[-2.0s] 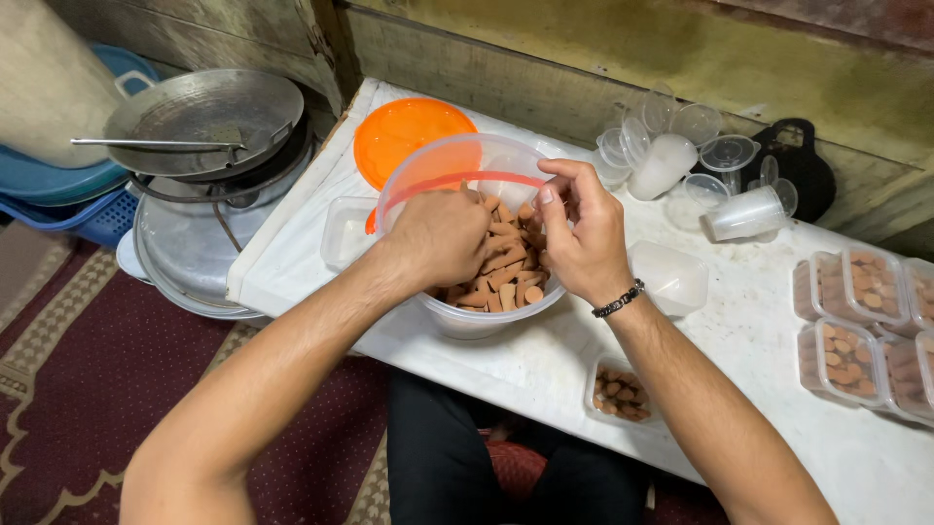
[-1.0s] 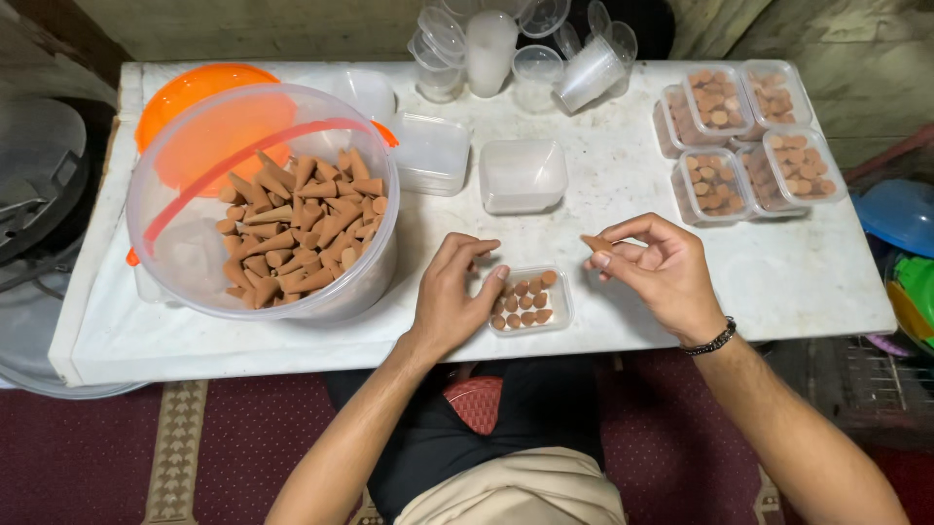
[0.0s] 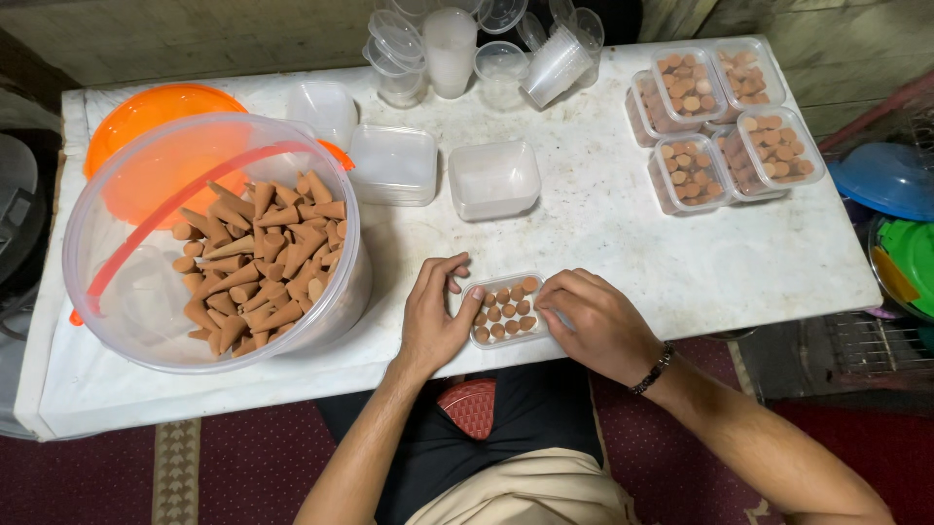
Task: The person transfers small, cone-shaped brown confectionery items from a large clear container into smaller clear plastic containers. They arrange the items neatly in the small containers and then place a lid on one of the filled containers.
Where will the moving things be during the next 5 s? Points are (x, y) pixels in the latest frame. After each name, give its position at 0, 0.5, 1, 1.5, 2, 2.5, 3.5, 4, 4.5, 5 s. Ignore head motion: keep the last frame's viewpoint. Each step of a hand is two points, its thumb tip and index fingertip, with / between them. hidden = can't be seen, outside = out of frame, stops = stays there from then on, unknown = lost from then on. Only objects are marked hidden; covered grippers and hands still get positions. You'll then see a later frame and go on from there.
small brown cone: hidden hidden hidden hidden hidden hidden hidden hidden (350, 189) (517, 260)
left hand: (478, 289)/(467, 257) (479, 289)/(467, 257) (480, 289)/(467, 257) (480, 289)/(469, 257) (471, 288)/(457, 255) (268, 298)/(258, 267) (317, 181)/(310, 184) (273, 179)/(284, 185) (322, 191)/(338, 173) (487, 258)/(496, 248)
right hand: (542, 310)/(541, 308) (538, 309)/(540, 309) (536, 308)/(540, 308) (539, 307)/(546, 305) (527, 297)/(529, 288) (300, 142)/(278, 114) (292, 117)/(272, 82) (286, 116)/(267, 88) (364, 221)/(387, 180) (530, 272)/(547, 241)

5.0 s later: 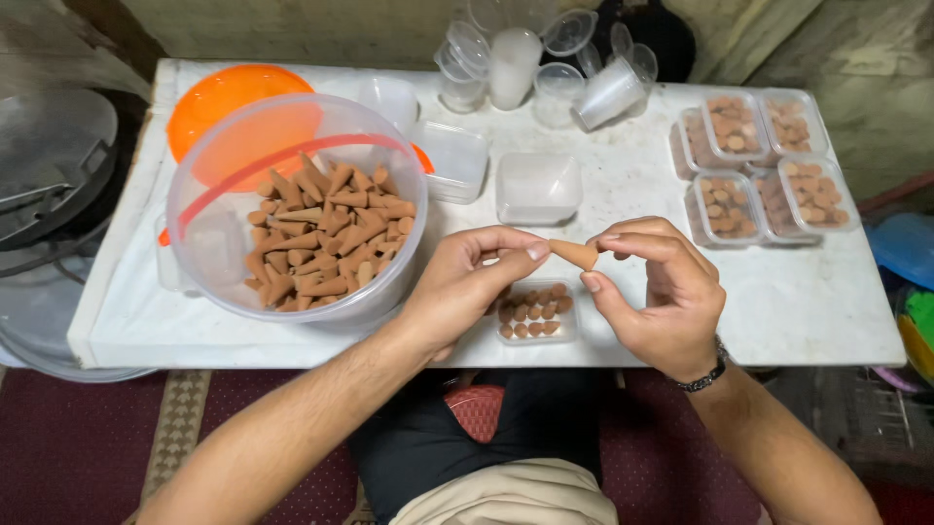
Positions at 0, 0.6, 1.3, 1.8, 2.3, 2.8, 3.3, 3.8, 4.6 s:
small brown cone: (575, 254) (575, 322) (568, 322) (568, 322) hidden hidden hidden hidden hidden
left hand: (544, 251)/(549, 246) (495, 283)/(495, 264) (497, 286)/(498, 268) (500, 290)/(500, 270) (411, 302)/(409, 271) (310, 206)/(306, 188) (320, 172)/(314, 158) (288, 163)/(283, 167) (421, 249)/(427, 220)
right hand: (583, 268)/(605, 240) (579, 330)/(587, 324) (591, 322)/(602, 319) (587, 303)/(585, 287) (434, 189)/(412, 172) (360, 141)/(332, 118) (364, 146)/(335, 121) (346, 175)/(331, 146) (447, 150)/(458, 111)

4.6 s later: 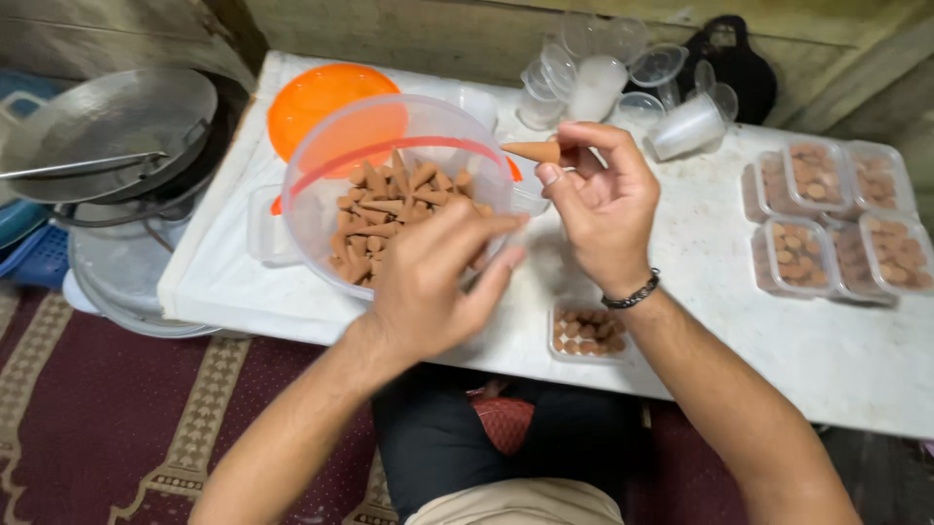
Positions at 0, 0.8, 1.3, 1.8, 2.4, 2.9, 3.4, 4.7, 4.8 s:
small brown cone: (534, 150) (610, 317) hidden hidden hidden hidden hidden hidden hidden
left hand: (517, 250)/(529, 223) (559, 293)/(563, 274) (561, 296)/(565, 277) (562, 296)/(567, 277) (563, 295)/(568, 277) (596, 328)/(602, 301) (404, 172)/(414, 156) (414, 194)/(414, 187) (409, 196)/(410, 185)
right hand: (547, 161)/(563, 126) (616, 321)/(619, 322) (604, 324)/(611, 330) (602, 325)/(610, 328) (603, 322)/(615, 325) (612, 279)/(613, 267) (462, 144)/(445, 134) (455, 156)/(440, 127) (453, 159)/(438, 129)

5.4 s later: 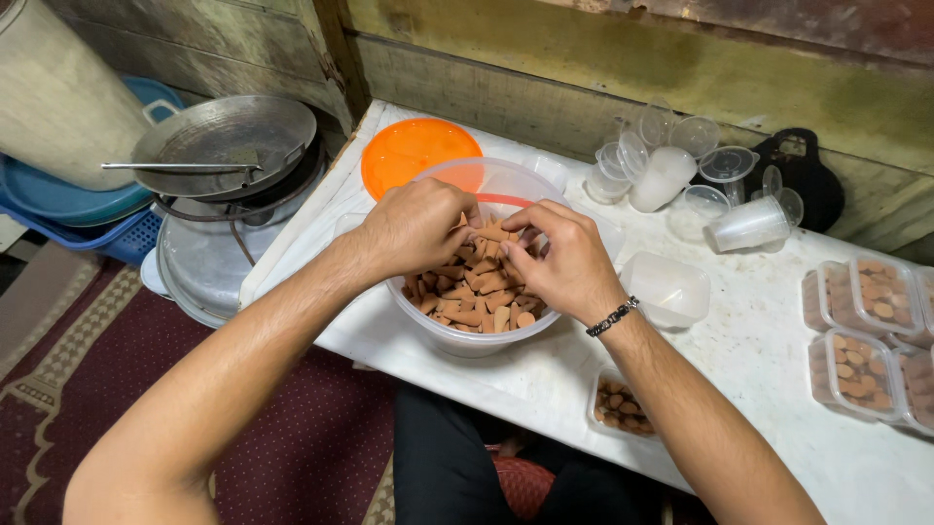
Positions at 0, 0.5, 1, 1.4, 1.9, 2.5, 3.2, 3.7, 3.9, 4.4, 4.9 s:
small brown cone: (496, 233) (658, 233) (678, 393) (658, 409) hidden hidden hidden hidden hidden hidden hidden
left hand: (466, 230)/(462, 229) (660, 377)/(681, 363) (605, 351)/(609, 332) (608, 359)/(612, 339) (611, 364)/(614, 340) (611, 364)/(614, 341) (644, 408)/(654, 375) (460, 239)/(472, 219) (456, 249)/(456, 242) (435, 261)/(434, 254) (433, 266)/(435, 247)
right hand: (512, 246)/(505, 228) (673, 246)/(687, 222) (693, 405)/(687, 386) (659, 418)/(663, 420) (646, 418)/(652, 422) (650, 419)/(657, 423) (653, 331)/(650, 319) (519, 227)/(505, 217) (520, 229)/(506, 215) (517, 234)/(504, 221) (517, 235)/(506, 224)

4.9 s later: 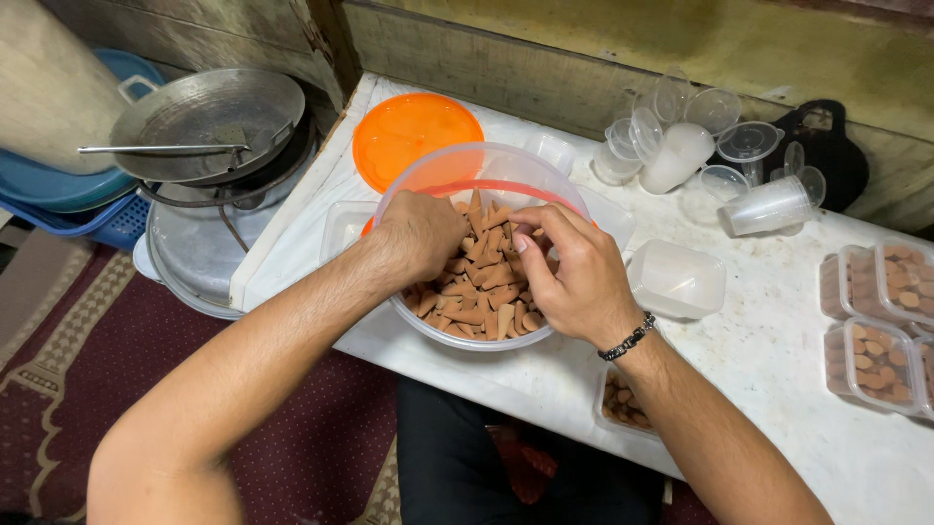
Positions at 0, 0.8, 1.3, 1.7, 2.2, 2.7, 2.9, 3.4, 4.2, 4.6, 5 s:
small brown cone: hidden (481, 258) (529, 227) (749, 341) (685, 425) hidden hidden hidden hidden hidden hidden
left hand: (432, 259)/(433, 239) (444, 272)/(435, 249) (461, 242)/(465, 215) (663, 439)/(690, 429) (647, 413)/(651, 399) (641, 422)/(636, 418) (641, 421)/(634, 418) (638, 419)/(633, 416) (637, 418)/(632, 415) (641, 417)/(636, 412) (643, 410)/(637, 405)
right hand: (522, 234)/(510, 221) (505, 272)/(496, 238) (549, 240)/(552, 204) (763, 359)/(776, 335) (688, 438)/(690, 436) (666, 437)/(670, 437) (663, 439)/(667, 436) (661, 440)/(663, 440) (673, 445)/(668, 442) (672, 448)/(668, 442) (680, 449)/(674, 440)

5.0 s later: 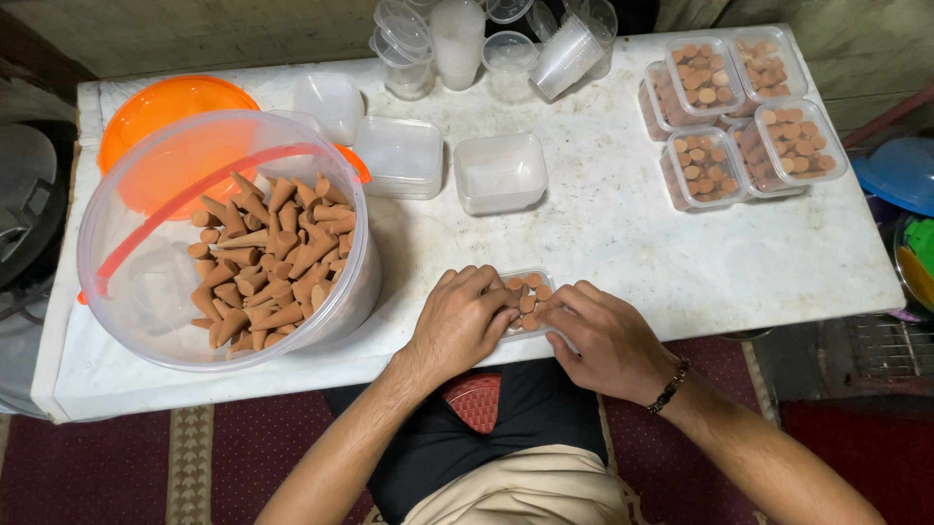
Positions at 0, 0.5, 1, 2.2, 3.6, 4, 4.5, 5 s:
small brown cone: hidden hidden hidden hidden (494, 225) (514, 288) hidden hidden
left hand: (511, 313)/(506, 310) (430, 348)/(438, 317) (169, 258)/(169, 235) (235, 264)/(244, 239) (458, 307)/(458, 278) (466, 275)/(460, 248) (477, 284)/(468, 259) (475, 286)/(466, 259)
right hand: (552, 332)/(547, 327) (489, 278)/(474, 273) (228, 191)/(196, 188) (270, 219)/(243, 207) (506, 236)/(503, 208) (521, 296)/(515, 280) (512, 306)/(521, 300) (512, 309)/(510, 290)

